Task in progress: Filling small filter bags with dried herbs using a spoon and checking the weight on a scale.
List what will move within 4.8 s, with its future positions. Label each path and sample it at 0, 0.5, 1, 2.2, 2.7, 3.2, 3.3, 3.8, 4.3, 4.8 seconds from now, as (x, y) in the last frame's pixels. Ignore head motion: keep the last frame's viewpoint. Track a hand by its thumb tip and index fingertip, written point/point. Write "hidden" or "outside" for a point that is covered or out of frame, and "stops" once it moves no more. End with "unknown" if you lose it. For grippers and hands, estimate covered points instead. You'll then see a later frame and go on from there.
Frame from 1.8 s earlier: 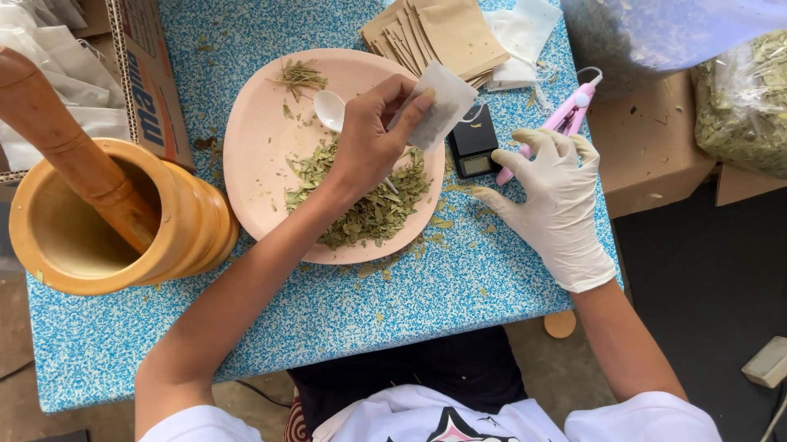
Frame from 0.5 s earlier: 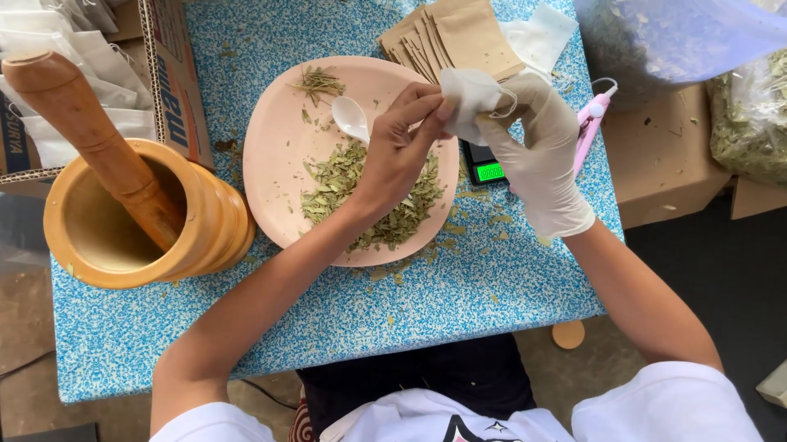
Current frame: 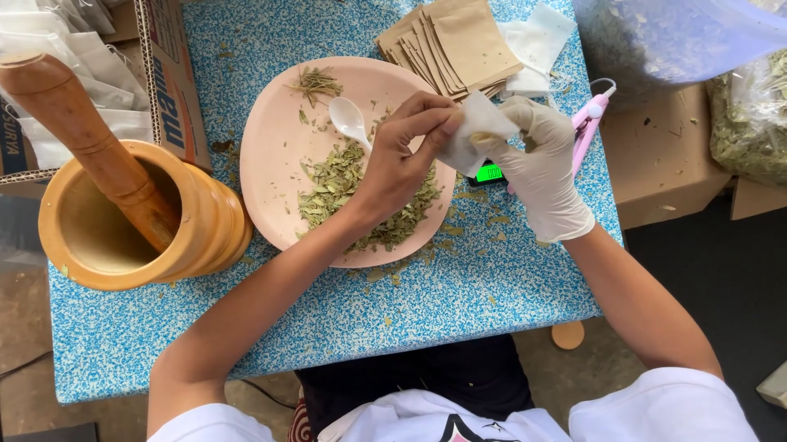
white filter bag with herbs: (473, 131) (467, 136) (463, 138) (483, 117) (500, 129) (501, 131) (501, 131) (501, 131) (494, 133) (393, 148)
left hand: (451, 115)/(472, 117) (447, 115)/(470, 112) (455, 121)/(470, 122) (466, 130)/(460, 131) (479, 112)/(465, 117) (476, 115)/(465, 120) (476, 114)/(465, 120) (476, 115)/(463, 120) (474, 108)/(469, 107) (379, 141)/(384, 134)
right hand: (473, 129)/(484, 124) (470, 125)/(492, 113) (470, 127)/(487, 98) (520, 99)/(517, 76) (528, 110)/(527, 93) (538, 96)/(531, 91) (537, 95)/(531, 92) (535, 97)/(530, 93) (524, 116)/(514, 96) (414, 115)/(403, 97)

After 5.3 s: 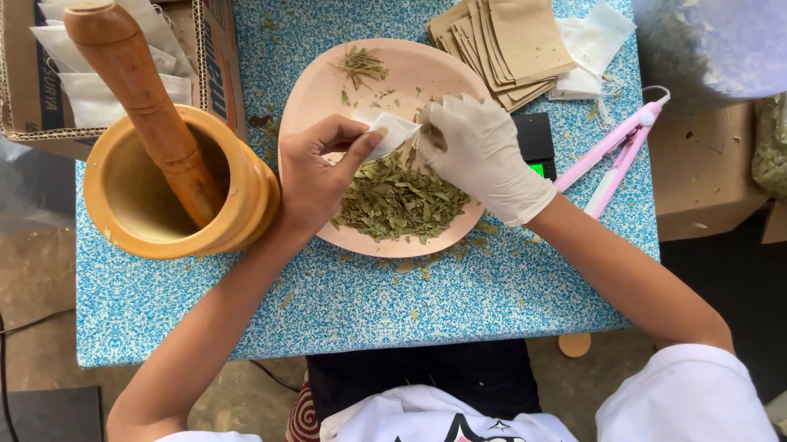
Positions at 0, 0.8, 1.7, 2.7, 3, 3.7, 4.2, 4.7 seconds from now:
white filter bag with herbs: (389, 134) (368, 142) (373, 152) (351, 140) (357, 144) (364, 141) stops
white plastic spoon: (366, 115) (458, 163) (454, 106) (409, 136) (422, 148) (423, 156) (436, 119) (426, 133)
left hand: (381, 134)/(378, 137) (365, 139)/(348, 152) (397, 173)/(371, 133) (393, 166)/(347, 103) (387, 171)/(350, 113) (370, 157)/(364, 108) (375, 155)/(360, 100) (380, 155)/(361, 101)
right hand: (424, 136)/(432, 132) (485, 152)/(479, 151) (501, 100)/(491, 101) (458, 130)/(435, 135) (464, 137)/(447, 137) (467, 136)/(440, 143) (471, 103)/(467, 105) (462, 112)/(447, 117)

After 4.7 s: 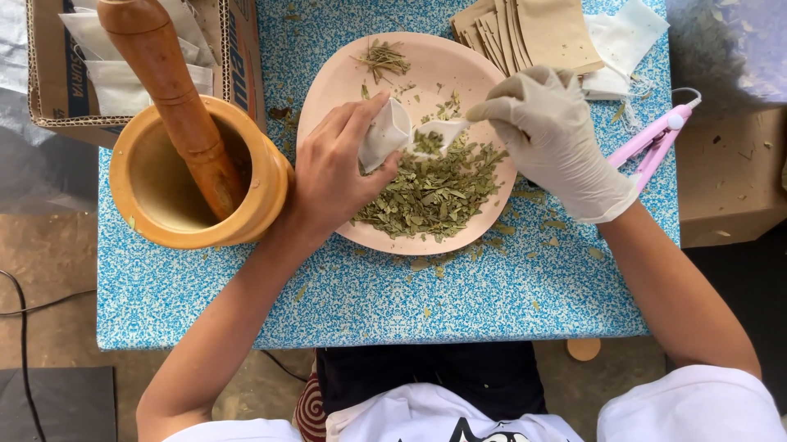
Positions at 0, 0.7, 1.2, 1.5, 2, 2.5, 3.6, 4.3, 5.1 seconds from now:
white filter bag with herbs: (385, 134) (391, 142) (389, 138) (384, 133) (388, 133) (390, 133) (393, 140) (409, 136) (536, 102)
white plastic spoon: (446, 130) (437, 114) (436, 101) (469, 110) (466, 154) (455, 128) (412, 127) (459, 127) (459, 127)
left hand: (400, 152)/(384, 96) (410, 154)/(394, 104) (398, 152)/(389, 103) (403, 143)/(384, 94) (403, 142)/(386, 95) (403, 144)/(389, 97) (402, 149)/(391, 102) (413, 133)/(412, 92) (518, 92)/(524, 90)
right hand: (485, 110)/(469, 115) (459, 92)/(496, 98) (476, 56)/(490, 93) (515, 86)/(500, 95) (493, 135)/(486, 134) (498, 110)/(486, 114) (491, 58)/(488, 113) (468, 145)/(458, 116) (549, 106)/(559, 89)

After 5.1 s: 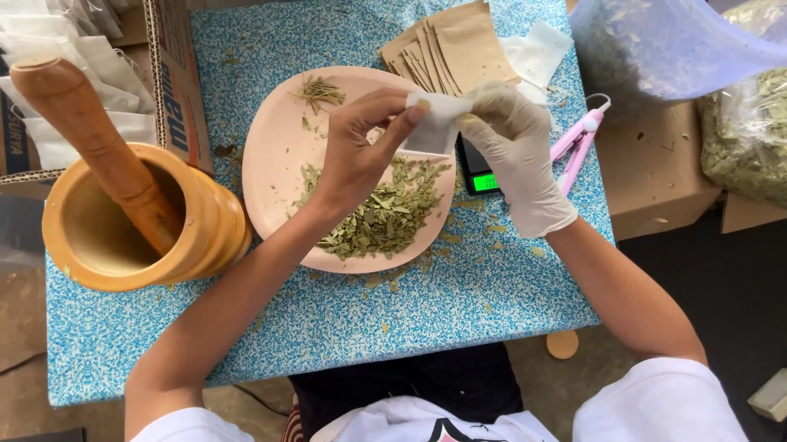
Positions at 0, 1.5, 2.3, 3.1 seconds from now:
white filter bag with herbs: (434, 123) (492, 141) stops
left hand: (421, 115)/(430, 112) (489, 108)/(477, 111) (448, 115)/(463, 130) (446, 109)/(459, 121)
right hand: (455, 124)/(463, 108) (504, 106)/(503, 96) (562, 93)/(537, 99) (527, 92)/(522, 101)

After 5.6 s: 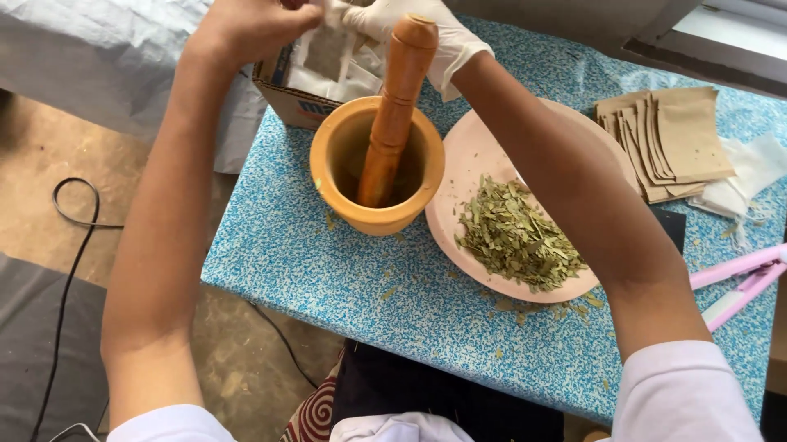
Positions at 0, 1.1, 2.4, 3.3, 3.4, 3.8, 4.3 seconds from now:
left hand: (314, 13)/(286, 11) (296, 38)/(307, 23) (286, 43)/(282, 55) outside (350, 71)/(340, 76) (655, 332)/(651, 320) (692, 186)/(747, 176)

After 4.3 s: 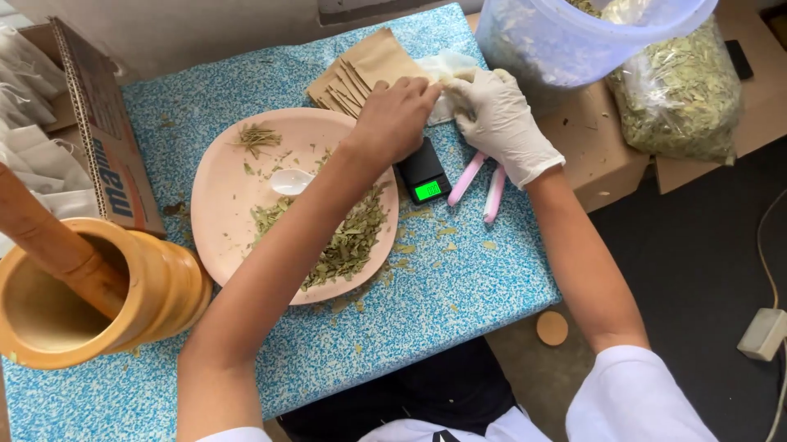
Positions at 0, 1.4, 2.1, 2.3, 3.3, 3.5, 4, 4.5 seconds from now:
empty white filter bag: (445, 74) (454, 88) (466, 78) (438, 89) (513, 38) (506, 41) (477, 54) (345, 159)
left hand: (408, 120)/(437, 90) (420, 112)/(442, 89) (394, 107)/(428, 65) (367, 134)/(385, 102) (324, 208)/(331, 196) (360, 191)/(381, 169) (479, 101)/(438, 47) (332, 154)/(322, 163)
right hand: (463, 109)/(444, 88) (470, 112)/(459, 91) (474, 72)/(481, 71) (447, 91)/(451, 103) (531, 48)/(508, 26) (527, 50)/(505, 27) (509, 59)/(505, 56) (360, 173)/(354, 152)

